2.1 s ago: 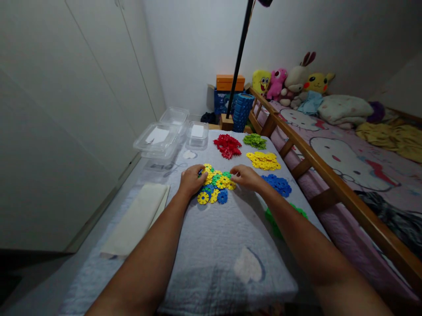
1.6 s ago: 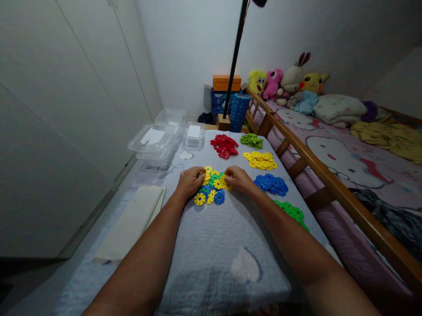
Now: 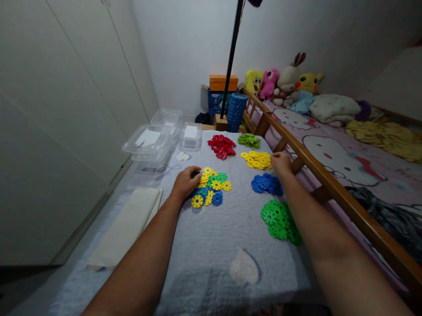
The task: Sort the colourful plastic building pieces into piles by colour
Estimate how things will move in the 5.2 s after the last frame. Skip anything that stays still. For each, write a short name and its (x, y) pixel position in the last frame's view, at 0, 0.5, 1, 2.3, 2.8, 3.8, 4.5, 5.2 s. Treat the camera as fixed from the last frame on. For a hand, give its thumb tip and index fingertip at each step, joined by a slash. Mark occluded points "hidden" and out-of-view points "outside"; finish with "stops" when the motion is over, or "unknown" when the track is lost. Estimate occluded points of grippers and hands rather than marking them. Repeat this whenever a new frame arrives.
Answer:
yellow plastic snowflake disc: (216, 185) (216, 185) (217, 185) (261, 160) hidden hidden hidden hidden
yellow plastic snowflake disc: (226, 186) (226, 186) (226, 186) (226, 186) (224, 185) (252, 157) hidden hidden
right hand: (272, 159)/(270, 157) (229, 180)/(227, 178) (218, 187)/(218, 182) (259, 157)/(260, 156) (224, 186)/(221, 179) (252, 162)/(252, 159) unknown

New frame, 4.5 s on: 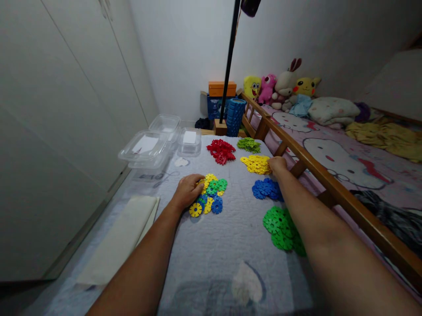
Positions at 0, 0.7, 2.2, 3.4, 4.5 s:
green plastic snowflake disc: (222, 183) (217, 184) (296, 221) hidden hidden
blue plastic snowflake disc: (217, 207) (217, 207) (217, 207) (219, 206) (279, 188)
left hand: (203, 184)/(206, 180) (193, 179)/(194, 175) (200, 214)/(201, 187) (203, 207)/(198, 191) (203, 208)/(199, 192)

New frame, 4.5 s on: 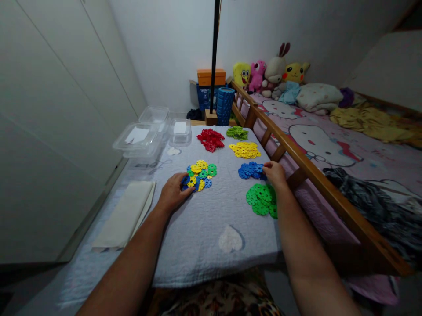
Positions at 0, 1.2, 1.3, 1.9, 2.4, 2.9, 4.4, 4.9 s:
blue plastic snowflake disc: (208, 183) (208, 183) (208, 183) (212, 186) (254, 168) (253, 167) hidden hidden
right hand: (264, 168)/(263, 167) (212, 191)/(209, 187) (213, 189)/(212, 187) (212, 189)/(212, 183) (256, 168)/(254, 166) (257, 167)/(254, 167) (230, 178)/(224, 175) (210, 191)/(205, 180)

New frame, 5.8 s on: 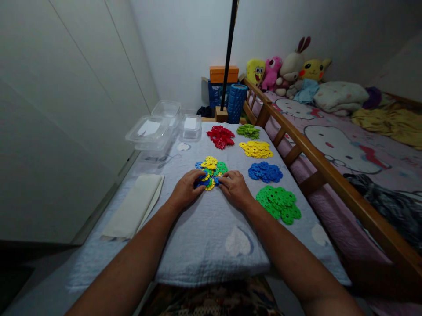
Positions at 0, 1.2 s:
blue plastic snowflake disc: (216, 180) (264, 164)
right hand: (220, 185)/(217, 181) (264, 166)/(261, 165)

